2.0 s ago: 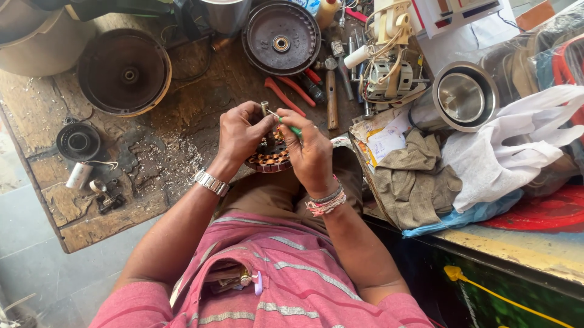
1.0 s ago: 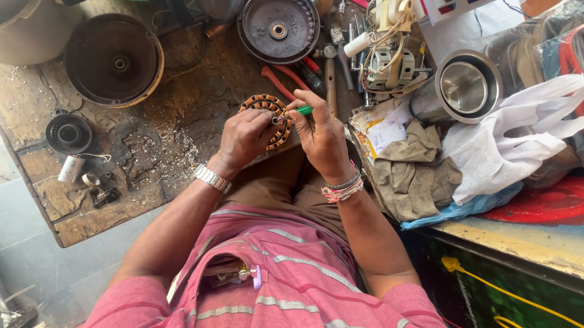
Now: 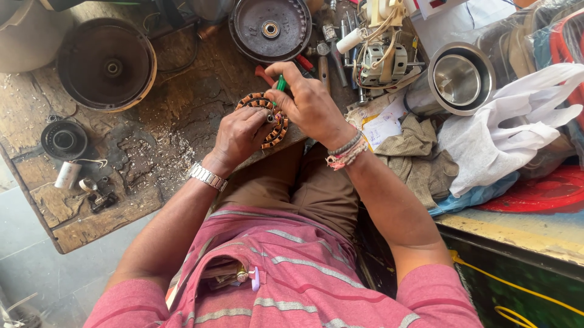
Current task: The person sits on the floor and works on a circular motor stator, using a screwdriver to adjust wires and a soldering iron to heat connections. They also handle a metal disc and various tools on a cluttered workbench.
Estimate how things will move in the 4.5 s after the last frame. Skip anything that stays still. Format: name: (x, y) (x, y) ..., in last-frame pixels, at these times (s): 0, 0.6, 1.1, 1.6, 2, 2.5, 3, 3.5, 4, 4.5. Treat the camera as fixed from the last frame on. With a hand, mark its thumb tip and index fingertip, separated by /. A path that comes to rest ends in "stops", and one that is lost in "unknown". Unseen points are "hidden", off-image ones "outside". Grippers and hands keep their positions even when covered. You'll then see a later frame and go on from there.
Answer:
green screwdriver: (280, 87) (316, 89) (340, 90) (337, 92) stops
left hand: (274, 125)/(268, 118) (272, 122)/(267, 116) (265, 114)/(258, 102) (259, 101)/(258, 98) (267, 107)/(267, 100) (266, 105)/(266, 99) (267, 104)/(265, 97) (268, 101)/(264, 100) (275, 106)/(272, 103) (276, 108)/(274, 103)
right hand: (267, 92)/(271, 71) (256, 73)/(260, 59) (337, 83)/(341, 74) (324, 100)/(329, 86) (268, 128)/(268, 108) (263, 124)/(261, 107) (267, 121)/(271, 114) (269, 121)/(270, 118) (270, 126)/(273, 113) (271, 126)/(275, 119)

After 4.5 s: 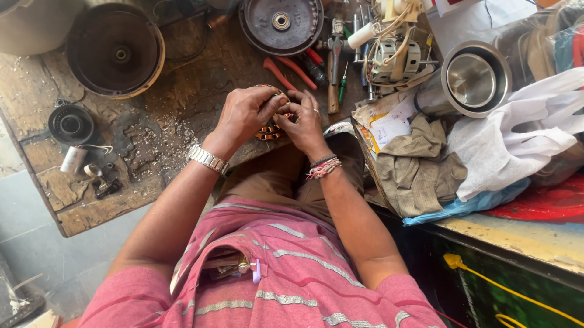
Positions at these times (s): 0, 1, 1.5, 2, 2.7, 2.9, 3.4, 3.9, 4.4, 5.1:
left hand: (282, 100)/(280, 95) (275, 117)/(277, 99) (274, 114)/(279, 101) (274, 104)/(276, 95) (276, 105)/(276, 95) (276, 100)/(272, 93) (275, 92)/(274, 88) (268, 94)/(266, 90) (277, 104)/(271, 101) (261, 183)/(252, 163)
right hand: (275, 119)/(280, 112) (271, 117)/(277, 110) (272, 123)/(276, 116) (278, 117)/(275, 110) (273, 116)/(276, 110) (267, 124)/(269, 113) (268, 123)/(271, 115) (267, 124)/(270, 115) (267, 124)/(270, 113) (302, 157)/(290, 153)

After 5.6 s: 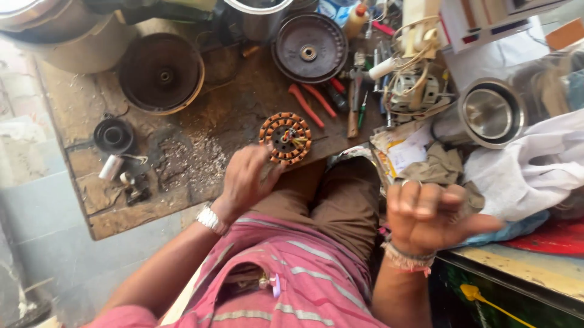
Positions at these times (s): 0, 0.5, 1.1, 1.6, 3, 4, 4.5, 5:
copper-wound motor stator: (286, 138) (265, 134) (219, 145) (222, 141) stops
dark brown motor cover: (161, 73) (161, 73) (161, 73) (154, 68) (202, 68) (227, 79) stops
left hand: (286, 165)/(275, 137) (266, 124)/(255, 123) (225, 139)/(211, 136) (132, 80)/(122, 76) (187, 87)/(173, 74) (196, 61)/(175, 50) (195, 40)/(175, 32) (197, 29)/(177, 22)
right hand: (490, 212)/(448, 190) (320, 184)/(315, 180) (306, 189)/(302, 186) (310, 188)/(305, 184) (303, 179)/(299, 177) outside outside outside

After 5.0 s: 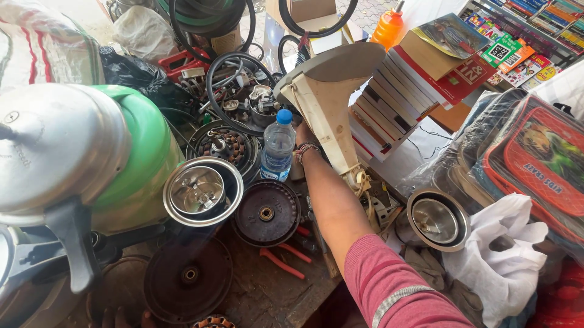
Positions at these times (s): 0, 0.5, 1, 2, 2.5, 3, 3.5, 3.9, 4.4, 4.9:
light-rimmed metal disc: (119, 290) (119, 290) (119, 290) outside outside outside outside outside outside hidden
small sandpaper piece: hidden hidden hidden (290, 314) outside outside (324, 307) (341, 285) (323, 278) hidden
left hand: (130, 266)/(108, 267) (135, 267)/(114, 267) (145, 312)/(116, 306) outside outside (289, 312)/(281, 309) (273, 314)/(263, 310) (273, 314)/(263, 312) stops
right hand: (291, 119)/(305, 114) (293, 119)/(300, 116) (304, 145)/(303, 146) (297, 311)/(298, 305) outside outside (318, 308)/(319, 300) (333, 282)/(334, 276) (318, 278)/(321, 273) (309, 294)/(310, 280)

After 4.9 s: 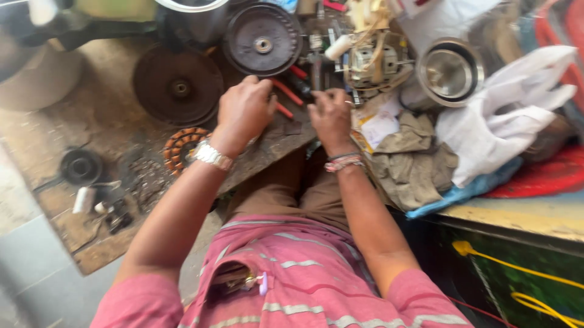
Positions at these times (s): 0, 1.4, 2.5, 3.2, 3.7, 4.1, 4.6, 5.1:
light-rimmed metal disc: hidden hidden hidden (259, 132) (262, 153) (263, 155) (263, 156) (277, 129)
left hand: (273, 99)/(264, 95) (273, 93)/(264, 91) (273, 96)/(266, 92) (278, 115)/(269, 112) (282, 122)/(272, 118) (283, 124)/(276, 120) (284, 123)/(277, 119) (287, 111)/(280, 103)
right hand: (308, 107)/(313, 93) (307, 16)/(304, 15) (302, 31)/(307, 24) (308, 123)/(307, 123) (282, 141)/(287, 143) (275, 150)/(282, 153) (269, 153)/(277, 153) (282, 130)/(289, 131)

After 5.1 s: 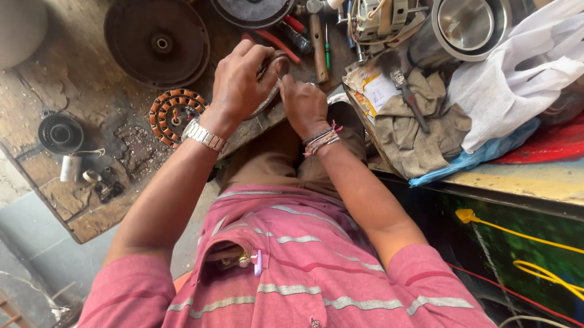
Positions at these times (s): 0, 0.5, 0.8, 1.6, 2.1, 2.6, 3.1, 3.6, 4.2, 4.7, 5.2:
light-rimmed metal disc: (268, 89) (273, 80) (269, 77) (257, 68) (262, 55) (257, 47) (253, 49) (267, 55) (264, 51) (263, 51) (261, 45)
left hand: (279, 68)/(271, 59) (285, 77)/(275, 69) (279, 81)/(275, 75) (271, 53)/(259, 46) (265, 61)/(257, 42) (270, 51)/(249, 24) (262, 49)/(250, 38) (268, 59)/(264, 37) (269, 42)/(261, 39) (267, 48)/(258, 34) (271, 44)/(262, 33)
right hand: (276, 93)/(284, 94) (271, 106)/(278, 109) (266, 115)/(273, 120) (258, 87)/(266, 87) (272, 62)/(277, 56) (255, 82)/(264, 84) (258, 78)/(268, 81) (266, 70)/(271, 67) (260, 85)/(264, 85) (266, 69)/(275, 76) (263, 80)/(273, 81)

